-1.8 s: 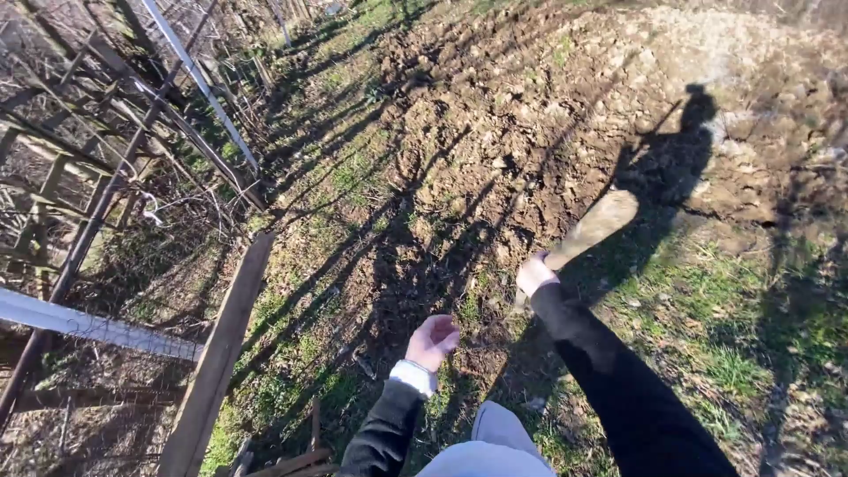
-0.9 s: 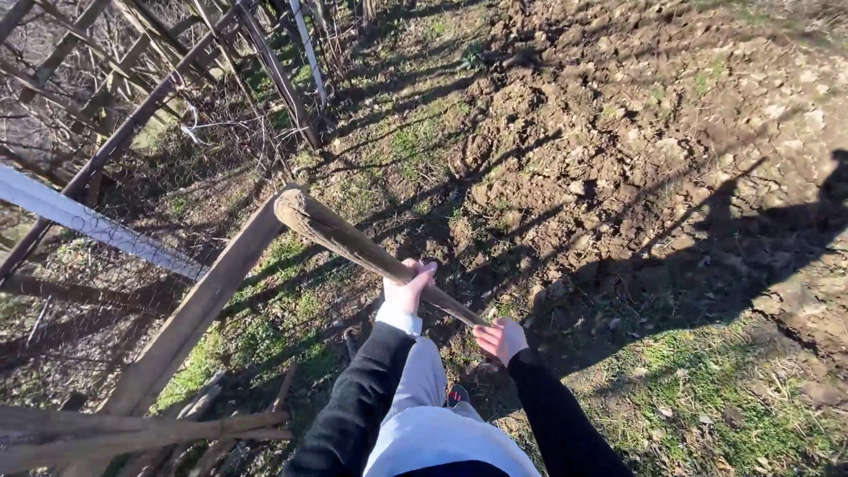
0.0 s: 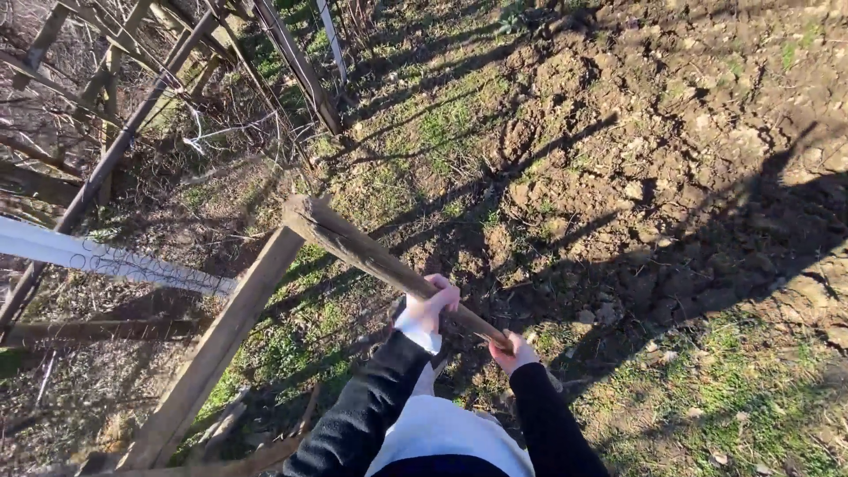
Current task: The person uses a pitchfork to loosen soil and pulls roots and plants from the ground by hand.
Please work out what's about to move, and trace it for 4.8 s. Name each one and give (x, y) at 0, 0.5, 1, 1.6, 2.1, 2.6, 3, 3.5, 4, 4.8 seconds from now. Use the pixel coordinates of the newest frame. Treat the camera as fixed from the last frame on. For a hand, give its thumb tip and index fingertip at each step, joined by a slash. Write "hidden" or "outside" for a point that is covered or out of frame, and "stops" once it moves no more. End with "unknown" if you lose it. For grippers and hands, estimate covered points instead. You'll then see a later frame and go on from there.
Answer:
wooden-handled pitchfork: (457, 313) (402, 237) (362, 131) (407, 34) (414, 3) (403, 2) outside outside outside outside
left hand: (458, 290)/(448, 302) (358, 172)/(351, 182) (304, 81)/(298, 84) outside outside outside (423, 1)/(419, 10) outside outside outside
right hand: (503, 327)/(501, 330) (466, 279)/(468, 281) (441, 153)/(429, 153) (450, 62)/(443, 69) (422, 21)/(422, 25) (396, 4)/(400, 10) outside/(420, 0) outside outside outside

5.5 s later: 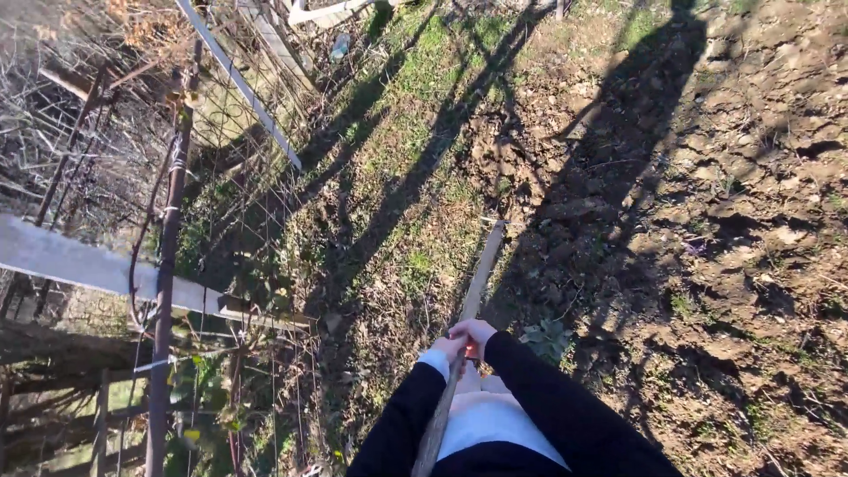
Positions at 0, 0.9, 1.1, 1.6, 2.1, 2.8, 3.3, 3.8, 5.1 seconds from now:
wooden-handled pitchfork: (466, 318) (422, 204) (421, 188) (397, 157) (374, 130) (391, 84) (391, 65) (381, 48) (415, 51)
left hand: (470, 338)/(466, 352) (425, 219)/(421, 233) (423, 196)/(421, 206) (397, 170)/(394, 182) (374, 146)/(369, 154) (382, 96)/(380, 103) (377, 75)/(372, 78) (367, 47)/(360, 48) (398, 42)/(392, 44)
right hand: (449, 325)/(457, 321) (406, 204)/(414, 206) (408, 190)/(414, 193) (382, 155)/(387, 159) (362, 124)/(367, 129) (377, 74)/(380, 80) (383, 54)/(384, 61) (377, 39)/(379, 48) (406, 52)/(407, 52)

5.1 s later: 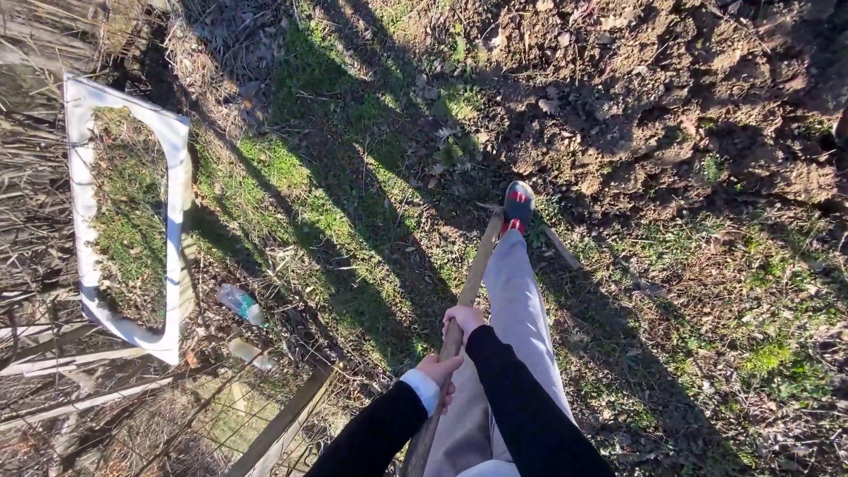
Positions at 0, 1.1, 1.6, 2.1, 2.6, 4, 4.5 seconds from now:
wooden-handled pitchfork: (464, 305) (478, 286) (477, 288) (487, 264) (490, 257) (522, 286) (451, 270)
left hand: (461, 354)/(453, 365) (462, 386)/(453, 381) (456, 400)/(446, 390) (489, 307)/(479, 308) (484, 285)/(482, 289) (517, 319)/(505, 321) (459, 305)/(453, 311)
right hand: (446, 318)/(451, 319) (467, 277)/(474, 279) (467, 284)/(472, 284) (476, 258)/(482, 261) (482, 255)/(488, 256) (525, 257)/(537, 259) (437, 266)/(446, 267)

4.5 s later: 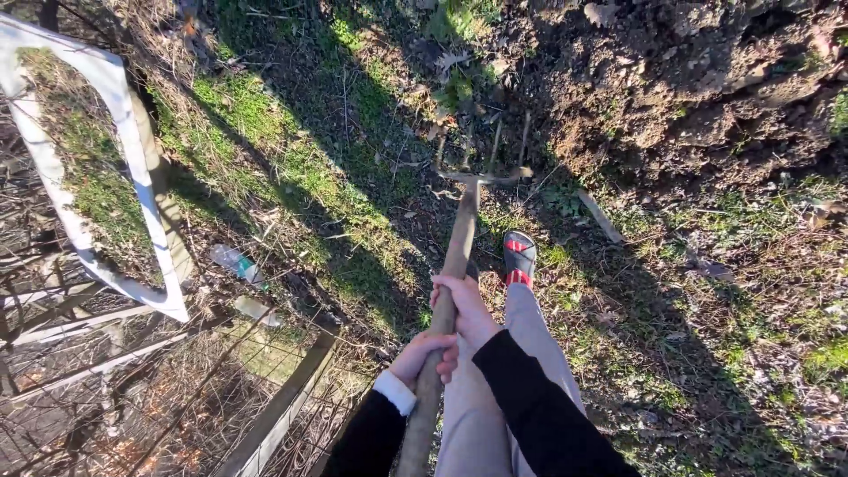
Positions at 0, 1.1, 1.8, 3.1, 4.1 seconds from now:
wooden-handled pitchfork: (449, 285) (393, 260) (401, 208) (440, 226) (427, 220)
left hand: (459, 343)/(451, 351) (388, 289)/(387, 301) (395, 225)/(389, 236) (432, 313)/(423, 309) (419, 363)/(415, 342)
right hand: (431, 277)/(443, 275) (386, 239)/(407, 236) (403, 196)/(412, 192) (426, 210)/(439, 205) (416, 214)/(414, 213)

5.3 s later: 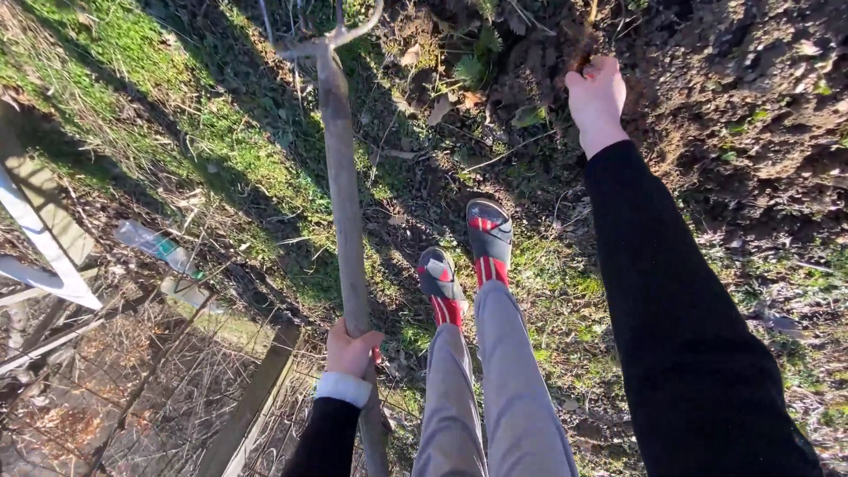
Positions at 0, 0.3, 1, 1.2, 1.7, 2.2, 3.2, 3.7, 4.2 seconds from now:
wooden-handled pitchfork: (347, 225) (349, 233) (341, 225) (339, 195) (387, 196) (386, 315) outside (408, 348) (400, 318)
orange-brown plant root: (583, 46) (575, 44) (841, 38) outside outside stops
left hand: (381, 340)/(371, 329) (387, 334)/(375, 331) (370, 377)/(358, 378) (363, 371)/(352, 370) (388, 370)/(375, 362) outside outside (418, 443)/(415, 410) (394, 426)/(392, 394)
right hand: (572, 79)/(591, 63) (562, 70)/(575, 64) (811, 69)/(834, 72) outside outside (352, 325)/(377, 304) (363, 410)/(368, 436) (391, 299)/(407, 301) (385, 304)/(397, 304)

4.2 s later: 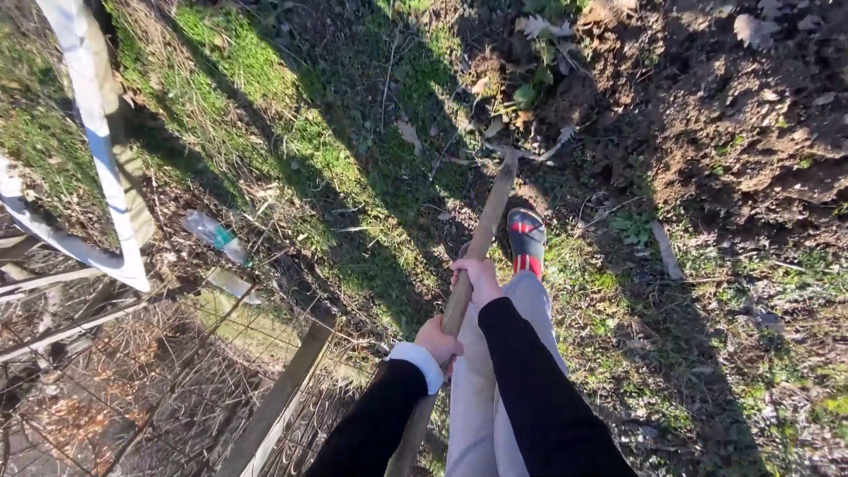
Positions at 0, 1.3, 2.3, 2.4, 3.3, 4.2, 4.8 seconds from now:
wooden-handled pitchfork: (465, 278) (477, 278) (558, 280) (550, 290) (437, 238) (337, 109) outside
left hand: (462, 354)/(458, 334) (452, 384)/(447, 368) (517, 456)/(498, 405) (508, 463)/(487, 413) (406, 436)/(397, 403) (289, 231)/(261, 219) outside
right hand: (451, 270)/(460, 271) (465, 263)/(471, 261) (558, 276)/(542, 277) (553, 289)/(538, 290) (416, 218)/(430, 214) (343, 56)/(356, 71) outside

